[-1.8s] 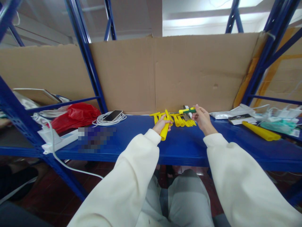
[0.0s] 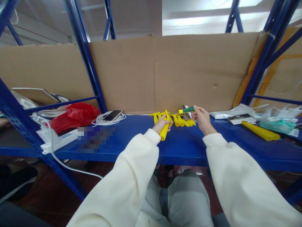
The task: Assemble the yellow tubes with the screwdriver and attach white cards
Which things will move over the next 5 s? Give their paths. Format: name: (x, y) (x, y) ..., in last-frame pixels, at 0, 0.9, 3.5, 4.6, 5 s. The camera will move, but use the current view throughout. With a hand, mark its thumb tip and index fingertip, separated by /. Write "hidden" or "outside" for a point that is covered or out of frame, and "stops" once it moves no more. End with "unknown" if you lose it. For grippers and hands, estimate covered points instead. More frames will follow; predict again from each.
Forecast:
green and yellow screwdriver: (186, 110) (186, 112) (181, 126) stops
black and white card sleeve: (186, 113) (186, 113) (186, 113) (186, 110) (177, 108)
left hand: (171, 121)/(166, 114) (171, 121)/(166, 112) (168, 125)/(164, 116) (166, 123)/(164, 115) (172, 122)/(172, 110)
right hand: (192, 104)/(194, 109) (192, 102)/(196, 111) (183, 127)/(187, 128) (187, 115)/(187, 112) (180, 112)/(178, 109)

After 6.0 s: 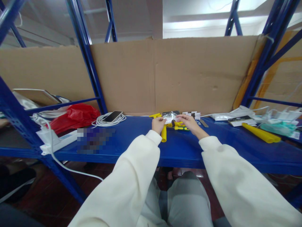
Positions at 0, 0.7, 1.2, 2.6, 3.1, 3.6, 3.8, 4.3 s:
yellow tube scraper handle: (164, 132) (164, 132) (165, 132) (154, 115) (175, 127) (176, 130) stops
left hand: (166, 119)/(166, 120) (162, 116)/(164, 115) (165, 125)/(164, 122) (161, 114)/(161, 114) (168, 117)/(166, 116) unknown
right hand: (177, 118)/(175, 117) (177, 117)/(179, 119) (179, 115)/(181, 119) (178, 117)/(180, 120) (175, 118)/(178, 121) (175, 116)/(179, 120) (175, 116)/(180, 120) (176, 119)/(177, 118)

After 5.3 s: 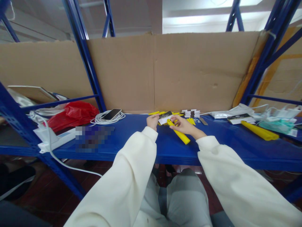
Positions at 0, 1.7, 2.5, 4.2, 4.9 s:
yellow tube scraper handle: (178, 132) (264, 131) (255, 130) stops
black and white card sleeve: (165, 118) (236, 116) stops
yellow tube scraper handle: hidden (155, 114) (155, 117) (156, 107) (157, 109)
left hand: (160, 116)/(160, 112) (160, 118)/(162, 115) (155, 122)/(157, 118) (159, 114)/(156, 110) (159, 111)/(158, 109)
right hand: (170, 126)/(169, 119) (236, 123)/(232, 123) (194, 119)/(190, 118) unknown

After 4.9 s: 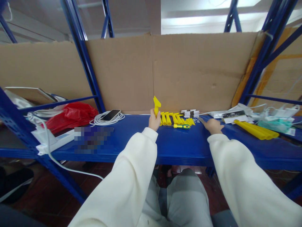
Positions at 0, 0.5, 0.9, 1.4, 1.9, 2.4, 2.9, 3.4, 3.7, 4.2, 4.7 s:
yellow tube scraper handle: (156, 109) (162, 112) (164, 123) (163, 122) (163, 121) (164, 122) (165, 122) (159, 126) stops
flat metal blade: (202, 120) (203, 120) (182, 106) (171, 115) (172, 116) (173, 117) (174, 116) (174, 120) stops
left hand: (158, 112)/(157, 110) (163, 114)/(162, 114) (167, 124)/(164, 123) (165, 123)/(163, 120) (165, 122)/(163, 119) (168, 123)/(166, 120) (168, 123)/(166, 120) (168, 125)/(172, 119) (167, 123)/(172, 118) (168, 125)/(172, 121) (169, 126)/(172, 121)
right hand: (200, 118)/(208, 122) (204, 119)/(205, 120) (189, 105)/(189, 107) (177, 118)/(177, 120) (176, 120)/(176, 122) (174, 120)/(176, 121) (174, 121)/(176, 123) (172, 123)/(175, 125) (184, 117)/(183, 118) (191, 123)/(193, 123) (193, 123)/(194, 121)

